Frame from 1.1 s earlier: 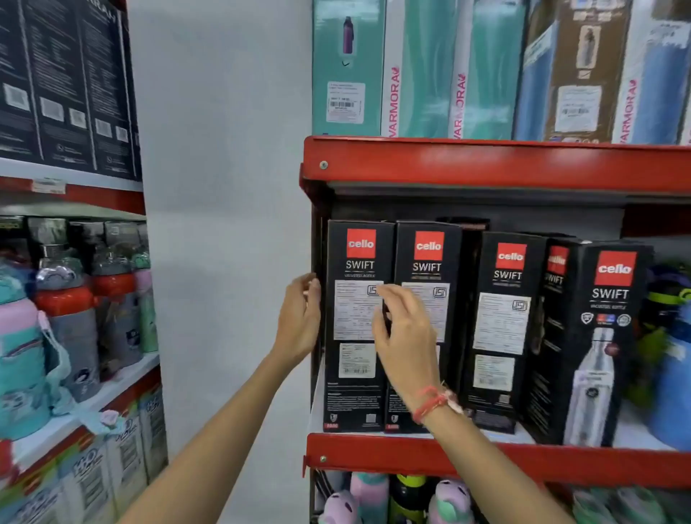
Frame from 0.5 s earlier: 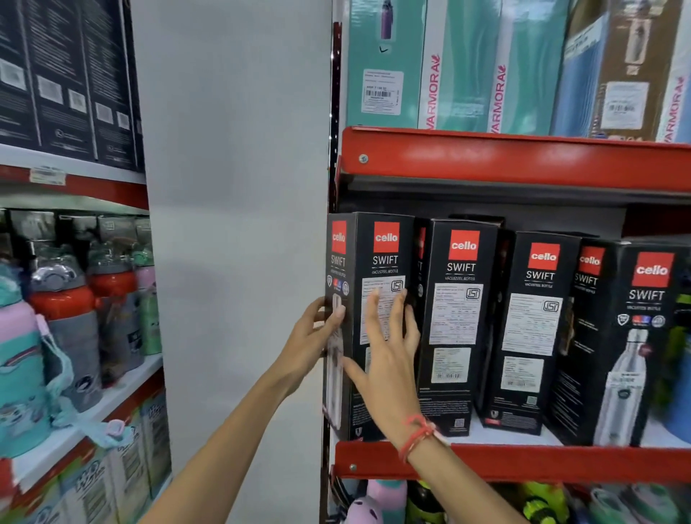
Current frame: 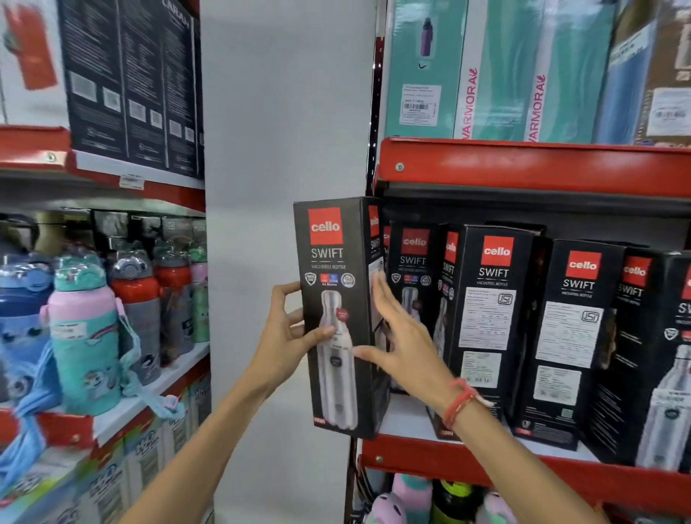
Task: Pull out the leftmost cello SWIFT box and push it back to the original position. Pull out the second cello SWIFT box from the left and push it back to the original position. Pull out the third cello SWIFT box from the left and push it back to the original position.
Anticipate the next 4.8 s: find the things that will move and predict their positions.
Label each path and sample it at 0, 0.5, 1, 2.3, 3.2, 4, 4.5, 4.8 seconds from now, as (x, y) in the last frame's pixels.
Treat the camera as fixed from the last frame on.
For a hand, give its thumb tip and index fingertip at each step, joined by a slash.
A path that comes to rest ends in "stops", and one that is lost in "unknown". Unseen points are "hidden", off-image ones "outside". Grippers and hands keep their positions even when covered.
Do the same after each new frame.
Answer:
black cello SWIFT bottle box: (341, 316) (402, 313) (410, 325) stops
black cello SWIFT bottle box: (568, 341) (568, 341) (568, 341) (568, 341) (636, 327) (588, 330) (567, 341) (573, 343)
left hand: (334, 329)/(309, 292) (394, 329)/(366, 273) (405, 331)/(374, 288) (513, 358)/(463, 285) (572, 352)/(544, 299) (625, 379)/(560, 294) (574, 374)/(528, 312) (553, 373)/(525, 315)
right hand: (352, 350)/(375, 271) (419, 338)/(444, 269) (447, 321)/(528, 288) (509, 325)/(534, 270) (586, 320)/outside (606, 333)/(645, 263) (587, 337)/(630, 280) (598, 315)/(631, 264)

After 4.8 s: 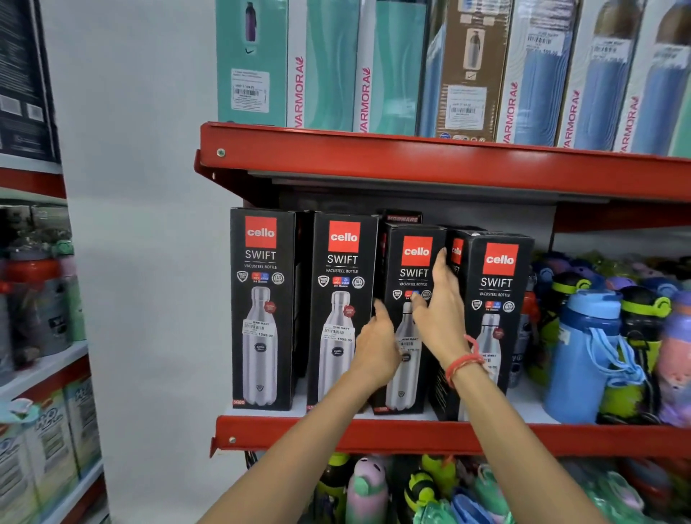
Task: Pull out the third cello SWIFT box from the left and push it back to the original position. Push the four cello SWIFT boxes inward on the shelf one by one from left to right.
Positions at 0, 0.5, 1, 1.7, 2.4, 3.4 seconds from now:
left hand: (390, 346)/(373, 295) (246, 327)/(246, 310) (199, 347)/(218, 322) (321, 361)/(307, 339) (304, 370)/(307, 353) (399, 375)/(384, 355)
right hand: (420, 291)/(445, 245) (303, 333)/(303, 310) (256, 357)/(288, 326) (356, 363)/(371, 355) (370, 378)/(367, 370) (431, 382)/(442, 352)

